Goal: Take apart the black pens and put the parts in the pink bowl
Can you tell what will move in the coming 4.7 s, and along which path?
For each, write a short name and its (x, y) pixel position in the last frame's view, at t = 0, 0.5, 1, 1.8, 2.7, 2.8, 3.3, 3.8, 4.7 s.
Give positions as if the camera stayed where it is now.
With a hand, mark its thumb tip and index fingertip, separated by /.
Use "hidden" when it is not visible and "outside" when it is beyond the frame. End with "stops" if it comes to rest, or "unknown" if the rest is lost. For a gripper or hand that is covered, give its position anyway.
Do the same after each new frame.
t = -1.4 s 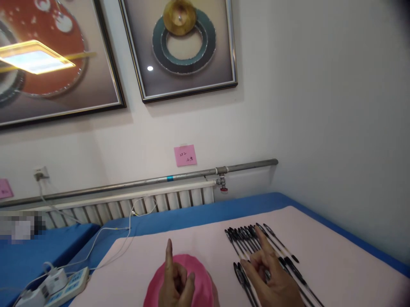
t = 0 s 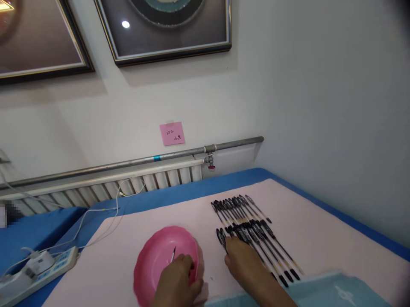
black pen with clear barrel: (222, 240) (221, 247) (194, 269) (196, 271) (192, 278) (192, 277) (192, 277) (192, 274) (192, 264)
left hand: (195, 275)/(193, 272) (218, 285)/(216, 291) (185, 238)/(190, 239) (181, 241)/(189, 247) (181, 239)/(185, 244) (180, 238)/(185, 243) (179, 238)/(184, 242) (179, 239)/(183, 243) (167, 234)/(167, 246)
right hand: (234, 253)/(226, 249) (236, 255)/(230, 257) (207, 280)/(204, 285) (206, 276)/(202, 277) (193, 270)/(201, 287) (193, 265)/(192, 283) (191, 261)/(187, 281) (189, 265)/(191, 273) (197, 269)/(199, 271)

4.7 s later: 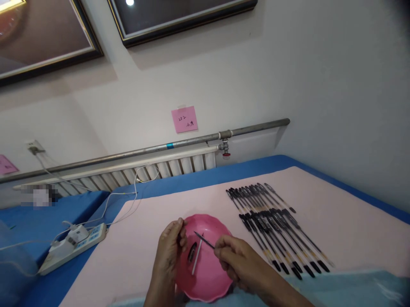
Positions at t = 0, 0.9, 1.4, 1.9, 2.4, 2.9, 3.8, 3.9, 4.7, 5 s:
black pen with clear barrel: (259, 242) (259, 242) (259, 242) (248, 224) (240, 228) (218, 253) (226, 260) (225, 264) (217, 253) (217, 255)
thin black ink refill: hidden hidden (184, 257) (195, 254) (206, 254) stops
left hand: (186, 218)/(185, 229) (193, 220)/(193, 230) (182, 219)/(183, 224) (191, 225)/(193, 225) (196, 234)/(198, 239) (198, 220)/(202, 228) (206, 226)/(213, 227) (205, 227)/(210, 230) (198, 221)/(200, 225) (199, 222)/(202, 224)
right hand: (216, 252)/(219, 254) (216, 251)/(216, 257) (219, 247)/(216, 248) (254, 233)/(246, 234) (247, 235)/(240, 235) (230, 266)/(223, 263) (225, 258)/(222, 257) (222, 260)/(220, 257) (213, 252)/(216, 260) (212, 247)/(215, 257)

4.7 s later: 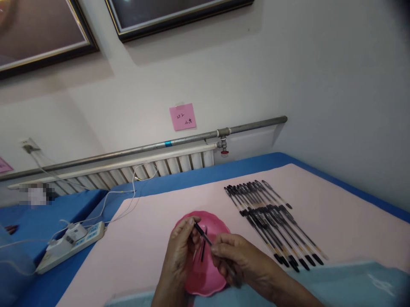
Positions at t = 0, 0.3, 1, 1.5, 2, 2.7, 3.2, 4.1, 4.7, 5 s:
black pen with clear barrel: (215, 248) (215, 250) (215, 252) (217, 242) (213, 244) (212, 245) (215, 238) hidden hidden hidden
black pen with clear barrel: hidden hidden hidden (261, 237) (261, 237) (261, 237) (261, 237) (253, 230) (235, 235) (219, 255)
thin black ink refill: hidden hidden hidden hidden hidden hidden (176, 236) (210, 247) stops
left hand: (196, 218)/(199, 221) (197, 219)/(200, 221) (196, 218)/(198, 222) (194, 222)/(192, 226) (200, 221)/(200, 227) (201, 223)/(204, 229) (164, 213)/(166, 222) (193, 226)/(196, 229) (211, 254)/(211, 259) (198, 217)/(202, 228)
right hand: (211, 248)/(214, 255) (210, 243)/(213, 252) (210, 240)/(211, 253) (217, 239)/(221, 249) (213, 244)/(216, 253) (215, 247)/(216, 255) (218, 241)/(218, 245) (266, 239)/(259, 243) (240, 236)/(234, 236) (223, 258)/(219, 255)

